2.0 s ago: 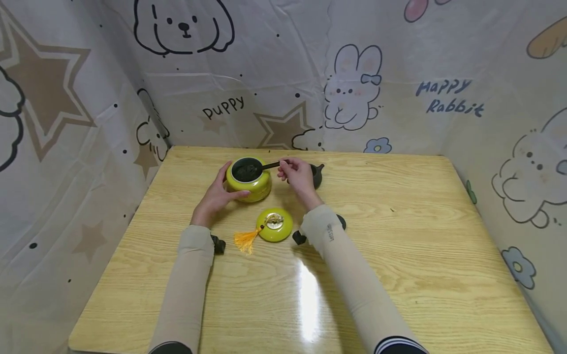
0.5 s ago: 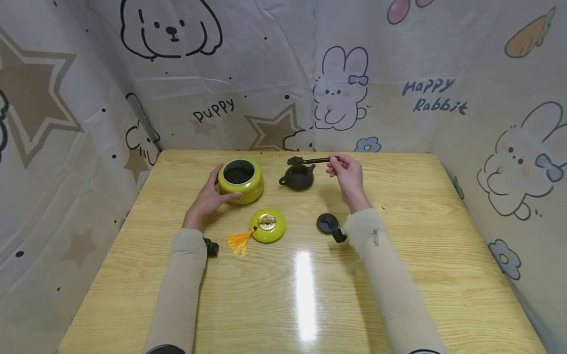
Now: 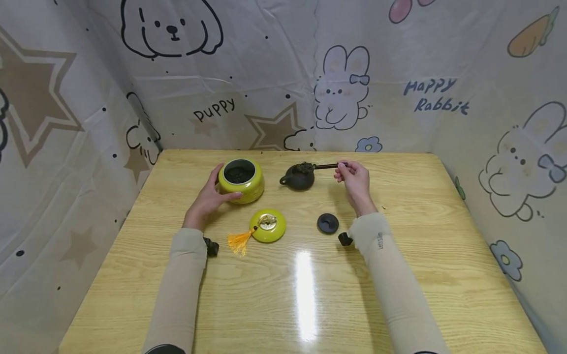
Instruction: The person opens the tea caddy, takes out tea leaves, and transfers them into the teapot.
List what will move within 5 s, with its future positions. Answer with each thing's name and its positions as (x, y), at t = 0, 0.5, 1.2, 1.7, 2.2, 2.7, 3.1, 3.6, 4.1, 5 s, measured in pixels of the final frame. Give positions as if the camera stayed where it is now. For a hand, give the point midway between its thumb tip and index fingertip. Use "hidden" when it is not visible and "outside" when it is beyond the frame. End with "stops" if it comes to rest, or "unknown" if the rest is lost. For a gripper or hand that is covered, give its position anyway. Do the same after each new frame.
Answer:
dark long-handled tea scoop: (321, 166) (319, 168) (316, 167) (313, 166) (315, 165) (316, 163) (309, 160) (282, 160) (258, 165) (252, 168)
right hand: (336, 163) (332, 164) (326, 162) (323, 159) (323, 158) (327, 157) (326, 155) (300, 153) (270, 157) (257, 163)

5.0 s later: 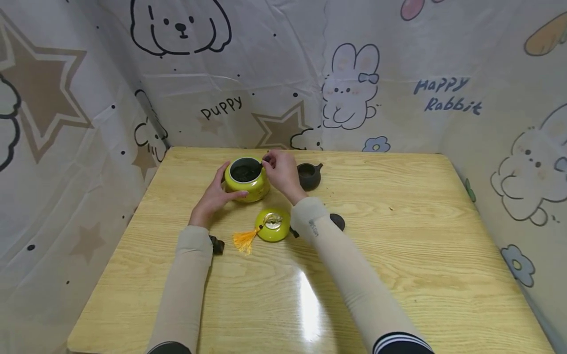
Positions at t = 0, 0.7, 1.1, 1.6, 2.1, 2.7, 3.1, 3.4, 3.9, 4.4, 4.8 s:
dark long-handled tea scoop: (259, 167) (255, 172) (256, 171) (259, 169) (261, 167) (264, 167) (268, 164) (275, 162) (309, 157) (327, 162) (325, 167)
right hand: (263, 162) (258, 169) (259, 168) (264, 165) (271, 163) (278, 161) (284, 157) (295, 155) (328, 153) (343, 158) (342, 162)

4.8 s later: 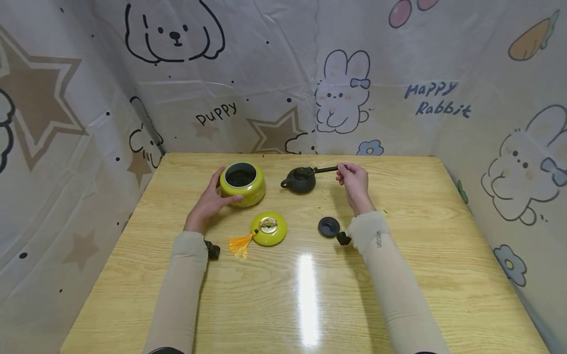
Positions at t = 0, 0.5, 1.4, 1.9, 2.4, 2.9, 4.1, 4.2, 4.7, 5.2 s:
dark long-handled tea scoop: (320, 170) (317, 170) (315, 165) (316, 164) (318, 166) (320, 170) (366, 170) (373, 172) (394, 178) (387, 182)
right hand: (336, 165) (332, 165) (323, 160) (324, 158) (330, 159) (334, 164) (382, 168) (389, 170) (409, 178) (401, 183)

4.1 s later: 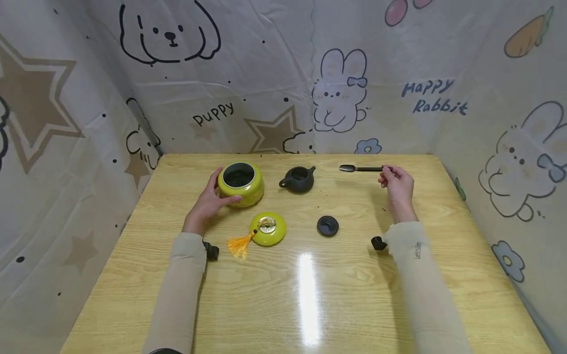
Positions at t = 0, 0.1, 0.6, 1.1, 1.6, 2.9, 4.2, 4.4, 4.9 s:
dark long-handled tea scoop: (364, 169) (371, 170) (392, 176) (385, 181) (375, 181) (370, 183) (375, 184) stops
right hand: (380, 167) (387, 169) (407, 177) (399, 181) (384, 189) (376, 195) stops

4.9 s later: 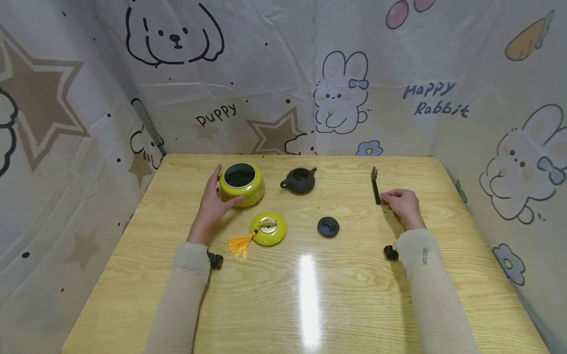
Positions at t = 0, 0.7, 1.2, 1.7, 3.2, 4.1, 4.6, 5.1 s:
small dark teapot lid: (328, 226) (328, 226) (328, 226) (328, 226) (327, 227) (328, 208) (315, 185) (305, 177)
left hand: (233, 181) (272, 183) (289, 181) (287, 181) (286, 181) (287, 184) stops
right hand: (378, 194) (379, 192) (362, 190) (337, 201) (326, 221) (326, 202) (314, 180) (305, 171)

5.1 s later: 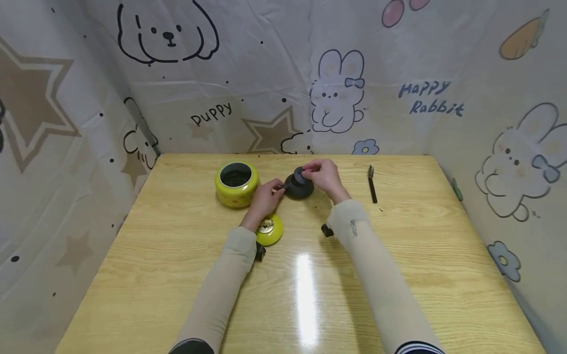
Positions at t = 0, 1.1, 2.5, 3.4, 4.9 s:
left hand: (285, 187) (285, 187) (284, 187) (279, 184) (230, 179)
right hand: (302, 171) (298, 173) (297, 174) (297, 174) (263, 223)

